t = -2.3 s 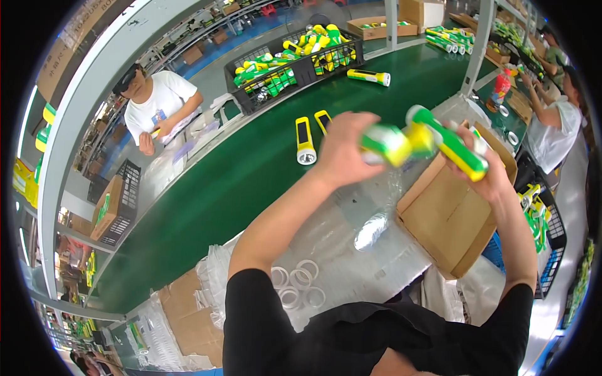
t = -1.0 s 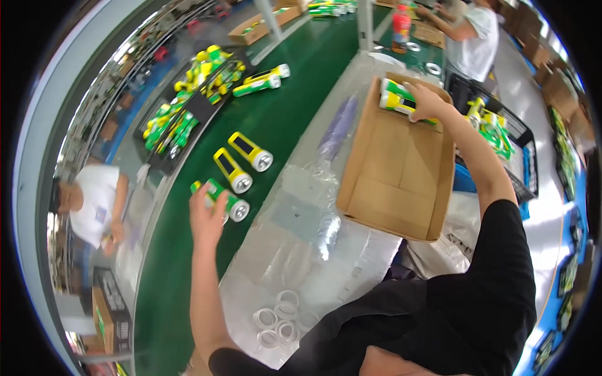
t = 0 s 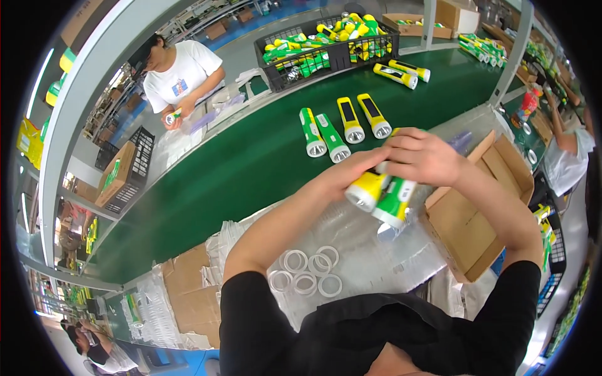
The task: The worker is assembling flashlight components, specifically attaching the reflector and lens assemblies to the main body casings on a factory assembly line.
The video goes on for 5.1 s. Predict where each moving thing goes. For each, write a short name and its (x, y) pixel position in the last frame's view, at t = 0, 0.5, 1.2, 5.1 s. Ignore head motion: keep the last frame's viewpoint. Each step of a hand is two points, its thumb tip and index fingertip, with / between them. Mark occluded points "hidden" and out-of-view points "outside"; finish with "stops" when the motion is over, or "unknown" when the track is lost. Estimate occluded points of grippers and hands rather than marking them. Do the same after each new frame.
yellow flashlight with white rim: (372, 183) (288, 147) (324, 133) (324, 133)
green and yellow flashlight with white rim: (396, 196) (404, 109) (405, 93) (405, 93)
left hand: (385, 145)/(397, 156) (295, 142)/(286, 141) (242, 206)/(236, 196) unknown
right hand: (403, 169)/(388, 162) (414, 100)/(403, 94) (481, 142)/(478, 120) (425, 324)/(423, 325)

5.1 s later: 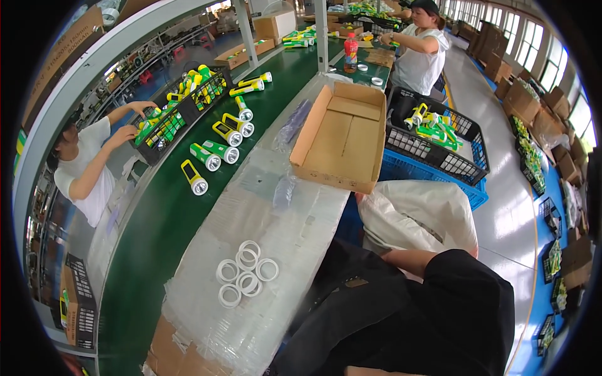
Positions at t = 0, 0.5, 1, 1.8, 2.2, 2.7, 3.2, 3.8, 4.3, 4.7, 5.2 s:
bunch of green and yellow flashlight bodies: hidden hidden hidden hidden (133, 118) (133, 118) (133, 118) (144, 237) (138, 252) (141, 256) (158, 324)
right hand: (400, 264)/(400, 266) (414, 268)/(413, 270) (382, 260)/(382, 260) (272, 211)/(260, 205) (193, 175)/(194, 169) (180, 167)/(192, 165) (162, 189)/(177, 197) (148, 224)/(156, 219) (161, 240)/(150, 215) (160, 255)/(161, 246) (195, 330)/(201, 325)

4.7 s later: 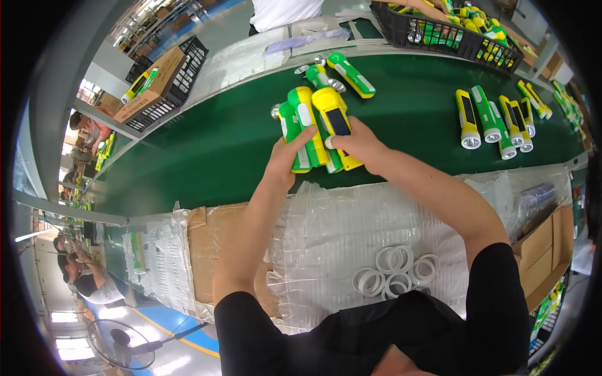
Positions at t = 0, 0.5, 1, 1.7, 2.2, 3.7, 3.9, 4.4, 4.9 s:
bunch of green and yellow flashlight bodies: (315, 129) (267, 243) (261, 247) (259, 254) (261, 244) stops
pair of green flashlight bodies: (340, 75) (340, 75) (345, 82) (307, 278) hidden hidden hidden hidden hidden
bunch of green and yellow flashlight bodies: hidden hidden hidden hidden hidden (272, 135) (275, 137) (283, 140) (271, 231)
yellow and green solar flashlight: hidden hidden hidden hidden hidden (282, 121) (285, 121) (283, 124) (270, 223)
left hand: (312, 129)/(309, 128) (259, 249)/(249, 230) (258, 256)/(239, 235) (304, 263)/(298, 243) (328, 259)/(325, 240) (250, 131)/(246, 145) (257, 130)/(258, 135) (265, 134)/(267, 129) (252, 231)/(231, 206)
right hand: (331, 141)/(337, 128) (293, 258)/(300, 250) (347, 102)/(353, 70) (310, 261)/(331, 214) (417, 275)/(417, 242) (278, 127)/(294, 123) (282, 130)/(293, 125) (286, 136)/(284, 128) (274, 239)/(277, 223)

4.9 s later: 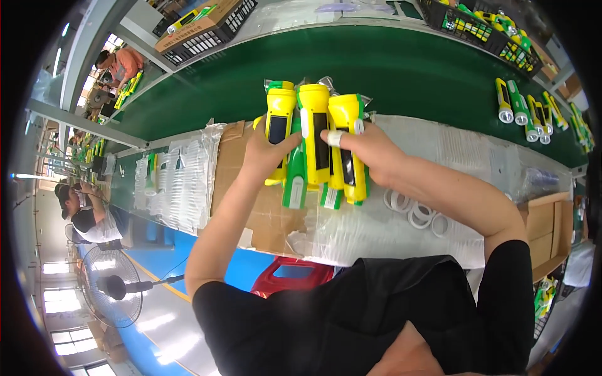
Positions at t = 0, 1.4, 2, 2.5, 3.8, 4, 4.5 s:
bunch of green and yellow flashlight bodies: (314, 141) (370, 156) stops
yellow and green solar flashlight: hidden (448, 263) (478, 276) (498, 271) (480, 266) (470, 271) (477, 257)
yellow and green solar flashlight: (316, 132) (346, 135) stops
stack of clear lenses: (502, 204) (502, 204) (502, 204) (506, 194) (472, 199) stops
clear round lens: hidden hidden hidden hidden (476, 223) (476, 251) (486, 239)
left hand: (298, 136)/(277, 117) (468, 224)/(476, 202) (489, 274)/(499, 251) (501, 208)/(512, 185) (470, 239)/(484, 217) (463, 254)/(486, 243) (469, 222)/(481, 199)
right hand: (324, 137)/(325, 130) (432, 282)/(438, 239) (474, 258)/(472, 237) (513, 260)/(507, 241) (490, 256)/(483, 231) (473, 260)/(468, 237) (491, 253)/(475, 223)

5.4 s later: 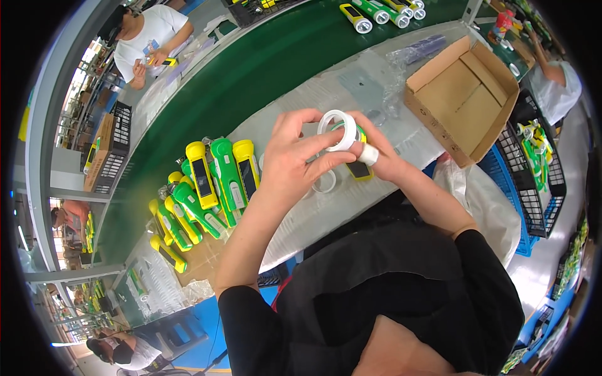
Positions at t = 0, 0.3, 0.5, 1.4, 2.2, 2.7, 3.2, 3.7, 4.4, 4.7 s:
yellow and green solar flashlight: (354, 156) (365, 158) (374, 159) (370, 161) (371, 163) (371, 163) (371, 161) (373, 163) (370, 163) (395, 156)
white plastic ring: (337, 130) (359, 129) (382, 129) (375, 126) (378, 130) (379, 130) (379, 127) (383, 127) (377, 129) (422, 127)
clear round lens: (342, 133) (358, 126) (379, 123) (377, 120) (380, 120) (380, 120) (380, 118) (385, 119) (379, 121) hidden
left hand: (345, 158)/(341, 132) (361, 162)/(359, 127) (387, 152)/(378, 127) (386, 144)/(377, 124) (388, 143)/(380, 123) (388, 141)/(380, 121) (388, 143)/(380, 123) (390, 147)/(382, 126) (385, 143)/(377, 123) (416, 196)/(405, 121)
right hand: (341, 146)/(335, 116) (371, 148)/(361, 111) (408, 132)/(384, 113) (389, 126)/(395, 103) (378, 144)/(388, 111) (379, 150)/(382, 109) (395, 132)/(379, 111) (396, 131)/(395, 111) (382, 135)/(393, 111) (426, 139)/(410, 100)

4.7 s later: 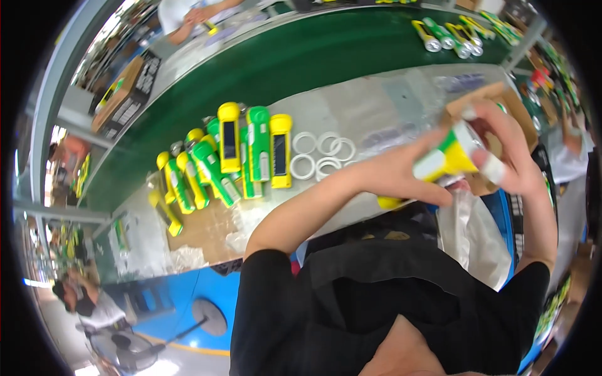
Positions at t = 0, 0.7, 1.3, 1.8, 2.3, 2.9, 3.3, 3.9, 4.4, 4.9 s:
yellow and green solar flashlight: (435, 164) (386, 29) (433, 42) stops
yellow and green solar flashlight: (229, 137) (232, 126) (341, 140) (400, 207) (401, 206) (415, 193) (404, 201) (409, 169) (402, 166) (416, 170)
white plastic ring: (469, 143) (408, 41) (451, 54) stops
white plastic ring: hidden hidden hidden hidden hidden hidden (336, 165) (330, 165) (398, 142) (426, 146)
clear round lens: hidden hidden hidden hidden hidden (362, 144) (391, 169) (410, 147) (392, 144) (419, 145)
left hand: (446, 203)/(445, 138) (245, 129)/(228, 102) (349, 161)/(324, 123) (396, 151)/(409, 138) (401, 183)/(408, 163) (367, 159)/(364, 134) (391, 181)/(402, 160) (330, 184)/(326, 171) (396, 175)/(394, 146) (415, 179)/(421, 149)
right hand: (473, 153)/(463, 120) (401, 36)/(408, 34) (332, 112)/(329, 105) (394, 206)/(370, 182) (381, 187)/(370, 170) (415, 169)/(399, 158) (396, 179)/(383, 169) (413, 153)/(394, 133) (389, 163)/(385, 128) (426, 166)/(433, 127)

